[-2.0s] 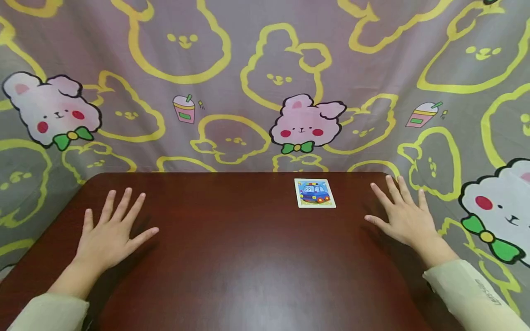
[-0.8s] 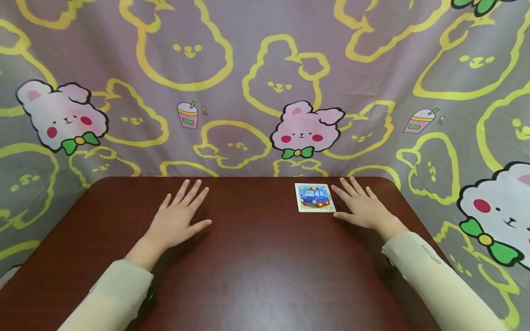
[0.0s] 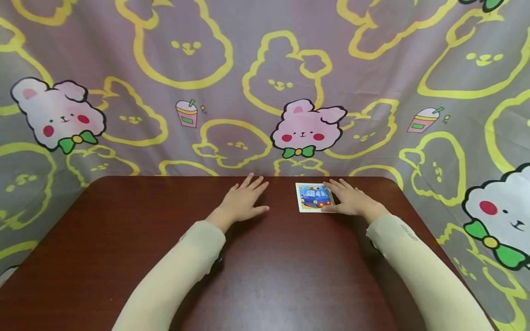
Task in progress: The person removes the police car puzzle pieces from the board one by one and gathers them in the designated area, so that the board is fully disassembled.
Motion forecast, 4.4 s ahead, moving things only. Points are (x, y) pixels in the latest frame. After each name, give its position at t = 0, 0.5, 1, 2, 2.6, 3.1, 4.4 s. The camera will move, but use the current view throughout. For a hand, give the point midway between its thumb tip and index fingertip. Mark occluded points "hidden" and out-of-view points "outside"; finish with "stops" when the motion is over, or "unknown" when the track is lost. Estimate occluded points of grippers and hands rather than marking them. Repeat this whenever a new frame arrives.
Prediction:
police car puzzle board: (316, 198) (314, 198) (310, 201) (299, 210) (288, 217) (277, 227) (254, 259)
left hand: (268, 196) (288, 195) unknown
right hand: (323, 196) (320, 199) (317, 201) (307, 212) (298, 219) (290, 231) (271, 263)

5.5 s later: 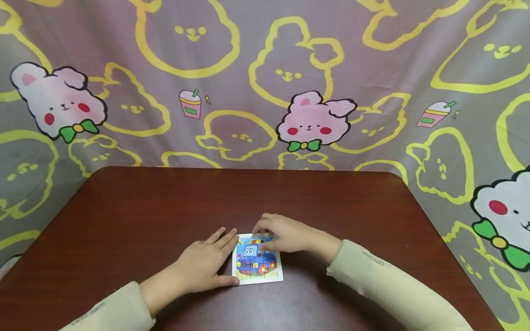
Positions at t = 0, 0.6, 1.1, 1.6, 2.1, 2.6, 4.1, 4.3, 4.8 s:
blue corner puzzle piece with yellow marking: (243, 244) (243, 244) (243, 244) (243, 244) (243, 243) (243, 243) (248, 236) (255, 234) (277, 222)
right hand: (255, 243) (247, 246) (246, 247) (246, 245) (246, 243) (244, 242) (246, 234) (253, 231) (276, 220)

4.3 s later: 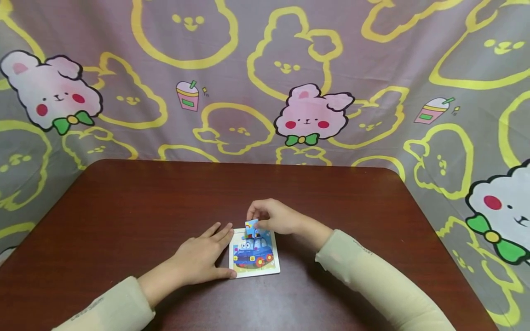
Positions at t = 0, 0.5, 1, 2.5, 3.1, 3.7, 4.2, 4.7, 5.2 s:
blue corner puzzle piece with yellow marking: (252, 228) (274, 217) (296, 217) hidden (301, 220) stops
right hand: (249, 225) (273, 215) (295, 213) (284, 222) (251, 236) (247, 243) stops

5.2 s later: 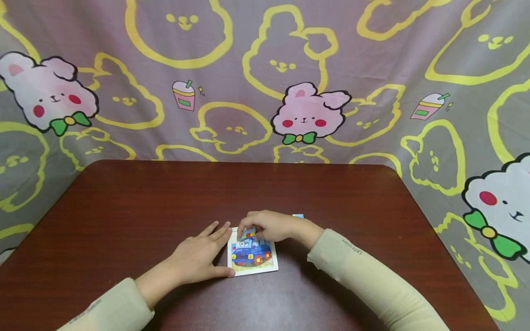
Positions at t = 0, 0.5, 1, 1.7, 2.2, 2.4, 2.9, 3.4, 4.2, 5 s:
puzzle piece with red and yellow siren: (249, 234) (248, 232) (257, 224) (281, 220) (301, 217) (308, 216) (320, 217) stops
right hand: (245, 238) (246, 233) (255, 224) (280, 219) (300, 215) (307, 214) (318, 215) (321, 216) (315, 214) (260, 232)

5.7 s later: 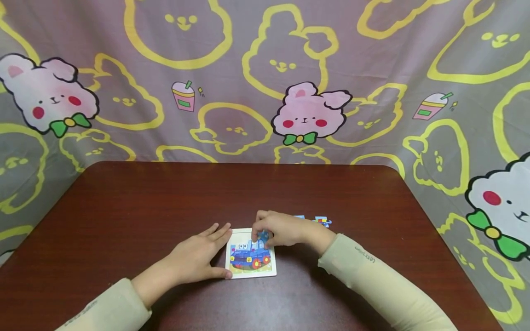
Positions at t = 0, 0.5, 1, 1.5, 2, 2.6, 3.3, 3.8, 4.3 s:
light blue sky corner puzzle piece: (263, 236) (263, 236) (263, 235) (263, 234) (272, 226) (289, 225) (307, 225) (322, 226) (338, 224)
right hand: (258, 247) (258, 247) (257, 240) (256, 235) (266, 227) (283, 223) (303, 222) (317, 223) (332, 221)

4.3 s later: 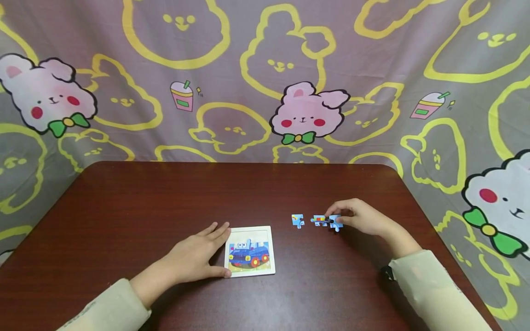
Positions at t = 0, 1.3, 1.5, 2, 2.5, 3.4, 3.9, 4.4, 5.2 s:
right hand: (331, 219) (337, 215) (339, 214) (313, 212) (265, 223) (241, 246) (243, 248) (243, 247) (238, 248)

